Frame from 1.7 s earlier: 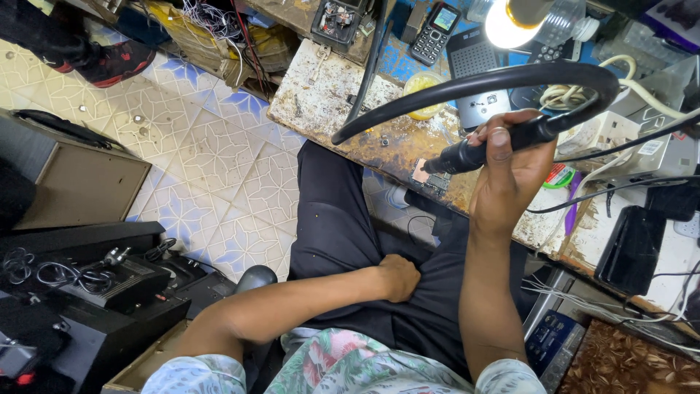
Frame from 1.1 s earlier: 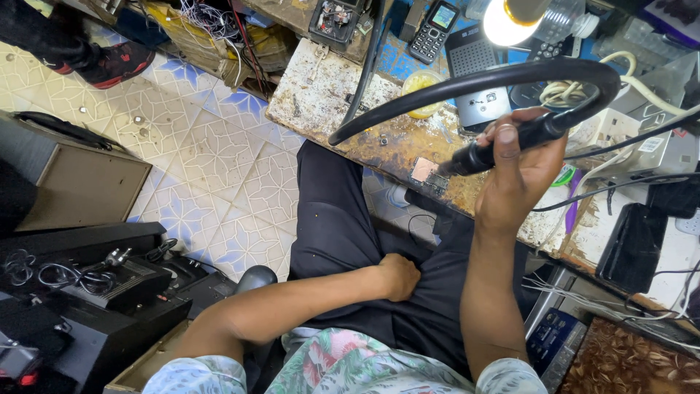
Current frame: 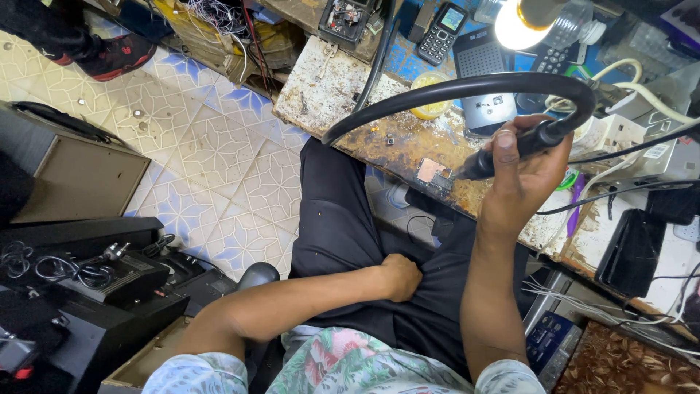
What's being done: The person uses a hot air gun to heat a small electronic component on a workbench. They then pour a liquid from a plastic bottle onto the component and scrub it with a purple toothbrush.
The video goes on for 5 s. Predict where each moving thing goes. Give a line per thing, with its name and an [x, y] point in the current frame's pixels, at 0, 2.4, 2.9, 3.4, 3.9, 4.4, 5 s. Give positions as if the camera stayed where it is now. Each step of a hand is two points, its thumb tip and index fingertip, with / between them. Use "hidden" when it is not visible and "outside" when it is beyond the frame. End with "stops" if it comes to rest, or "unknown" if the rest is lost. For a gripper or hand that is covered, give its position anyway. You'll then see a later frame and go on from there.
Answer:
clear plastic bottle with white cap: [560, 22] [560, 22] [560, 22] [560, 22] [511, 15] [513, 6] [505, 264]
left hand: [412, 285]/[404, 284] [414, 284]/[413, 284] [415, 285]/[406, 286] [409, 291]/[402, 291] [413, 294]/[410, 288] [415, 293]/[412, 284] [433, 240]/[470, 242]
right hand: [505, 130]/[524, 122] outside unknown

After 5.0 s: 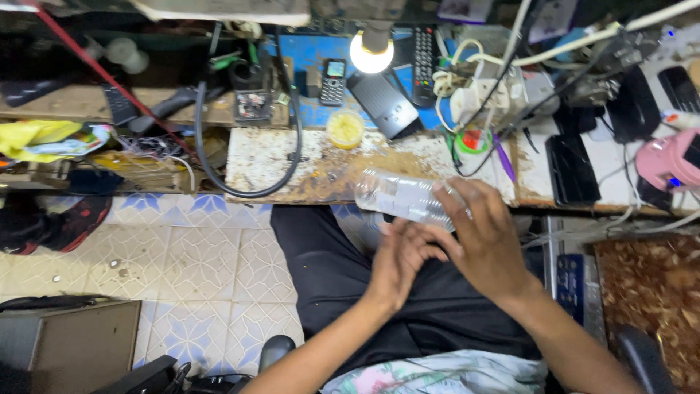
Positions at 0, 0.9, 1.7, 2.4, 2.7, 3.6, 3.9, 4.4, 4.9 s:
clear plastic bottle with white cap: [410, 199] [311, 178] [299, 179] stops
purple toothbrush: [503, 156] [515, 145] [412, 176] [409, 161] [399, 163] [387, 174] [386, 171] [404, 159] [409, 179]
small circuit board: [385, 180] [385, 180] [385, 180] [385, 180] [386, 180] [382, 184] [382, 179] [411, 147] [389, 168]
left hand: [392, 222]/[425, 211] [304, 182]/[314, 162] [292, 186]/[302, 166] [288, 184]/[303, 167] stops
right hand: [427, 226]/[435, 185] [516, 152]/[521, 146] [410, 192]/[412, 176] [404, 184]/[403, 161] [395, 193]/[398, 159] [397, 184]/[376, 161] [399, 184]/[384, 158] [415, 169]/[411, 142] [409, 183]/[410, 165]

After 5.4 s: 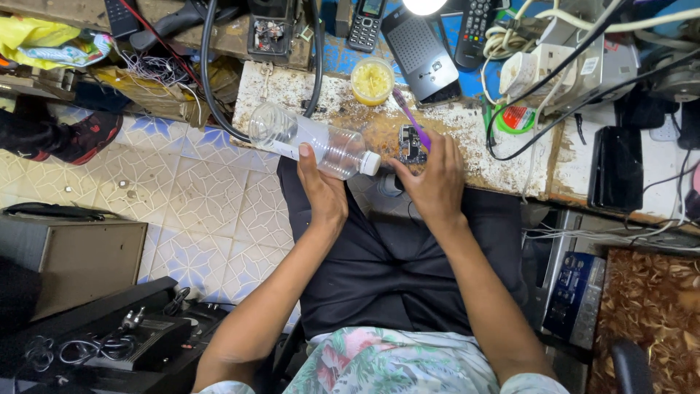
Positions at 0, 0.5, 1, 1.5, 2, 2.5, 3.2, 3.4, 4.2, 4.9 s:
clear plastic bottle with white cap: [312, 141] [312, 143] [314, 142] [310, 140] [315, 137] [315, 135] [315, 137] [315, 137] [298, 140] [253, 103]
purple toothbrush: [412, 120] [473, 121] [444, 123] [413, 168] [399, 174] [400, 174] [400, 174] [400, 174] [448, 159] [435, 164]
left hand: [299, 148]/[316, 130] [301, 148]/[316, 130] [302, 149]/[316, 128] [318, 145]/[305, 130] [339, 147]/[305, 128] [343, 146]/[306, 127] [346, 145]/[308, 126] [345, 144]/[308, 124] [261, 142]/[317, 133] [231, 103]/[299, 103]
right hand: [394, 163]/[424, 135] [447, 152]/[475, 128] [439, 158]/[456, 113] [420, 189]/[417, 174] [409, 200]/[403, 183] [414, 200]/[406, 186] [416, 202]/[407, 187] [415, 202]/[406, 187] [464, 184]/[453, 167] [453, 191]/[441, 174]

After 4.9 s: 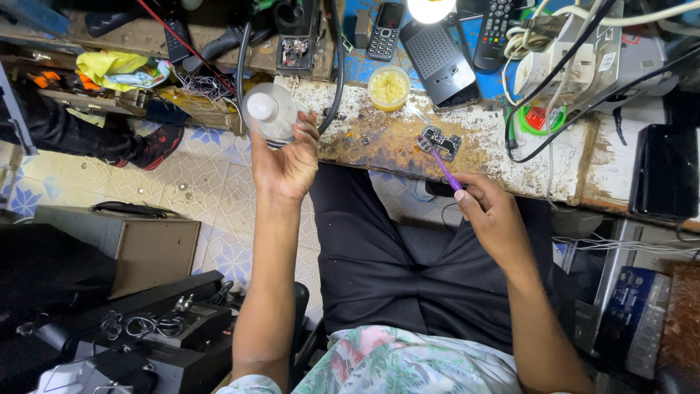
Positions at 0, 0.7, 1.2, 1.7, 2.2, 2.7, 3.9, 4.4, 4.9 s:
clear plastic bottle with white cap: [271, 114] [278, 82] stops
purple toothbrush: [443, 167] [461, 161] [466, 154] [476, 157] [478, 166] [465, 190] [462, 196] [456, 197] [454, 198]
left hand: [255, 114]/[314, 112] [270, 106]/[329, 106] [369, 139]/[374, 132] [428, 157]/[447, 116] [420, 160]/[418, 151] [435, 180]/[424, 157] stops
right hand: [461, 194]/[450, 178] [475, 187]/[466, 171] [481, 184]/[472, 168] [490, 187]/[481, 170] [493, 196]/[485, 176] [470, 212]/[475, 198] [468, 219]/[464, 209] stops

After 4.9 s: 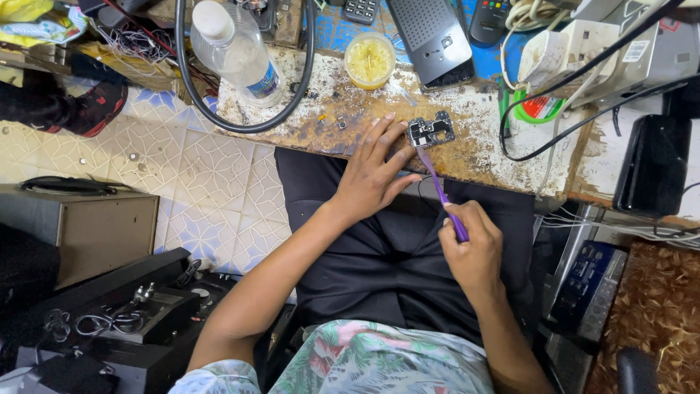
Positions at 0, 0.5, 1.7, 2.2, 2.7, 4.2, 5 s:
clear plastic bottle with white cap: [235, 55] [235, 55] [235, 55] [247, 47] [364, 135] [405, 147] [408, 157]
purple toothbrush: [442, 194] [450, 190] [463, 186] [461, 182] [462, 182] [489, 191] [487, 191]
left hand: [424, 179]/[414, 150] [425, 179]/[414, 150] [351, 153]/[335, 146] [286, 85]/[225, 49] [338, 171]/[335, 110] [373, 152]/[401, 134] [374, 157]/[401, 144]
right hand: [453, 218]/[449, 208] [458, 216]/[454, 206] [468, 214]/[475, 200] [465, 217]/[474, 205] [473, 214]/[472, 196] [489, 215]/[489, 190] [488, 215]/[487, 189]

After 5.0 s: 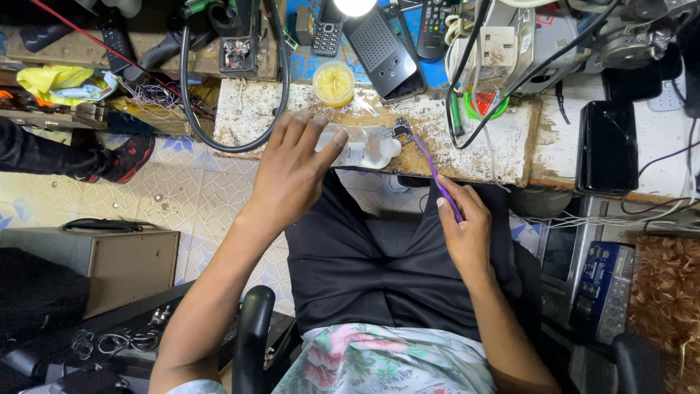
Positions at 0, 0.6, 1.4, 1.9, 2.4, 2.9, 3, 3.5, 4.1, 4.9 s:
clear plastic bottle with white cap: [350, 147] [342, 145] [331, 138] [323, 146] [328, 137] [296, 114] [241, 98] [206, 84] [215, 94] [215, 94]
purple toothbrush: [436, 177] [430, 174] [434, 162] [426, 163] [428, 166] [428, 169] [425, 168] stops
left hand: [325, 151]/[342, 137] [320, 156]/[331, 133] [310, 159]/[320, 123] [304, 170]/[307, 135] [309, 147]/[317, 124] [292, 154]/[258, 117] [260, 145]/[213, 117] [239, 115]/[201, 103] [263, 140]/[203, 134] [386, 154]/[372, 117]
right hand: [441, 199]/[436, 175] [440, 197]/[432, 173] [441, 183]/[434, 160] [437, 185]/[426, 164] [437, 188]/[426, 166] [435, 189]/[426, 167] [434, 190]/[424, 167] [431, 192]/[421, 171] [434, 191]/[423, 169] [440, 196]/[426, 176]

